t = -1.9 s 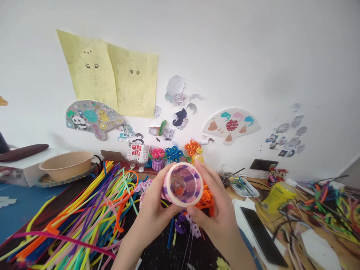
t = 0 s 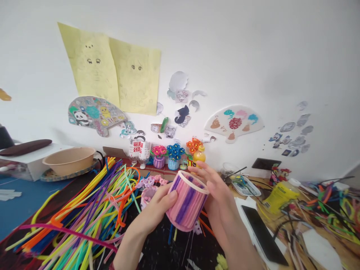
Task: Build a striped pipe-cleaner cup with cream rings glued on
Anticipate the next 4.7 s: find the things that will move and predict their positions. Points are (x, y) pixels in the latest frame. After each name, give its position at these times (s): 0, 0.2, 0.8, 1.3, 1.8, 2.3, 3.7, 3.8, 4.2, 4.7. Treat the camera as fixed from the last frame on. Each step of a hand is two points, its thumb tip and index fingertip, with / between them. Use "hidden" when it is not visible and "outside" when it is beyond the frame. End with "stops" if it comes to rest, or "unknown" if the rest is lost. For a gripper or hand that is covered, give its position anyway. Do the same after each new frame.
pink and purple striped pipe-cleaner cup: (187, 201) (180, 184) (179, 179) (179, 182) (190, 179) (191, 185) (203, 187) (204, 187) (200, 186) (200, 186)
left hand: (177, 190)/(191, 188) (170, 173)/(189, 194) (168, 172)/(175, 186) (168, 172)/(168, 194) (183, 190)/(179, 185) (183, 197)/(175, 193) (187, 199)/(185, 184) (188, 201)/(185, 184) (188, 199)/(183, 186) (190, 201)/(182, 188)
right hand: (205, 180)/(199, 164) (204, 174)/(196, 164) (185, 184)/(198, 161) (186, 182)/(177, 175) (195, 178)/(184, 175) (191, 188)/(185, 180) (206, 196)/(195, 172) (206, 197)/(196, 175) (201, 191)/(194, 180) (198, 192)/(191, 182)

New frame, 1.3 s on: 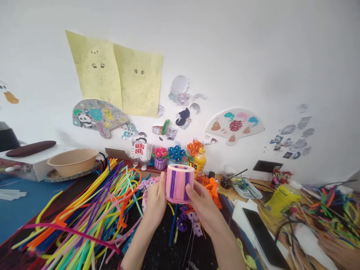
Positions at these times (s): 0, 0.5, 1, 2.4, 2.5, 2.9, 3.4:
pink and purple striped pipe-cleaner cup: (180, 184) (191, 180) (192, 186) (204, 188) (204, 188) (201, 187) (201, 187)
left hand: (169, 173)/(169, 195) (184, 191)/(181, 186) (184, 198)/(177, 194) (188, 200)/(186, 185) (189, 201)/(186, 185) (189, 200)/(185, 187) (192, 202)/(184, 189)
right hand: (187, 183)/(178, 177) (196, 180)/(185, 177) (192, 189)/(186, 182) (207, 197)/(196, 174) (207, 198)/(197, 177) (201, 192)/(195, 182) (199, 193)/(192, 183)

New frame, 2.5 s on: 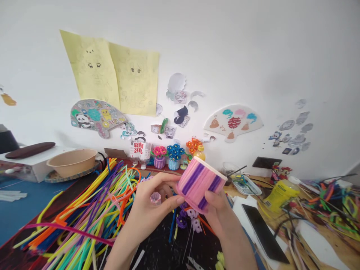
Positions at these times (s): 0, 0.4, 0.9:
right hand: (203, 194)/(194, 174) (198, 188)/(192, 178) (195, 190)/(190, 180)

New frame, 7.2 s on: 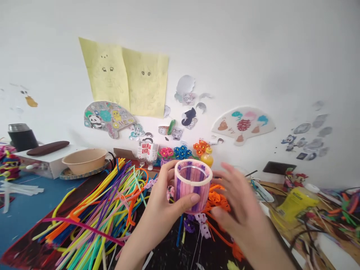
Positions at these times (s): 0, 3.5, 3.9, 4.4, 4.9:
pink and purple striped pipe-cleaner cup: (192, 186) (221, 257) (201, 229) (200, 196) (217, 178)
right hand: (206, 205)/(215, 170) (230, 251)/(258, 247) (213, 248)/(231, 207) (207, 218)/(223, 180) (217, 205)/(248, 172)

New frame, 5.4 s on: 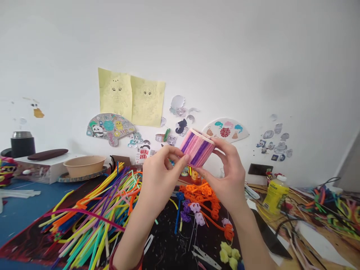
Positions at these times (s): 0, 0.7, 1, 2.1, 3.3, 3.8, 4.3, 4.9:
pink and purple striped pipe-cleaner cup: (197, 149) (195, 152) (196, 152) (175, 218) (183, 224) (178, 232) (172, 236) (170, 239)
left hand: (189, 157)/(184, 160) (150, 141)/(145, 143) (146, 137)/(148, 143) (177, 231)/(163, 197) (171, 223)/(170, 210) (164, 222)/(165, 220) (152, 224)/(158, 220) (158, 227)/(163, 225)
right hand: (199, 164)/(213, 141) (198, 164)/(209, 144) (197, 165)/(208, 144) (181, 241)/(188, 197) (189, 219)/(183, 212) (179, 240)/(183, 211) (186, 238)/(185, 205) (174, 254)/(170, 218)

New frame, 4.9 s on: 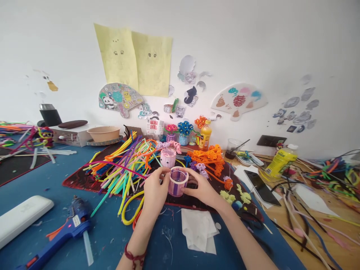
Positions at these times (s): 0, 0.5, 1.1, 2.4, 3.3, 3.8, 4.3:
bunch of purple pipe-cleaner flowers: (201, 170) (201, 170) (201, 170) (201, 168) (207, 156) (201, 157) (189, 171)
left hand: (168, 175)/(172, 174) (169, 173)/(171, 172) (171, 174)/(173, 172) (172, 177)/(175, 177) (171, 178)/(175, 176) (172, 178)/(176, 177) (182, 180)/(179, 171)
right hand: (181, 191)/(177, 169) (184, 177)/(181, 164) (185, 174)/(178, 167) (198, 176)/(206, 182) (206, 166)/(209, 174) (192, 168)/(193, 170) (184, 178)/(185, 182)

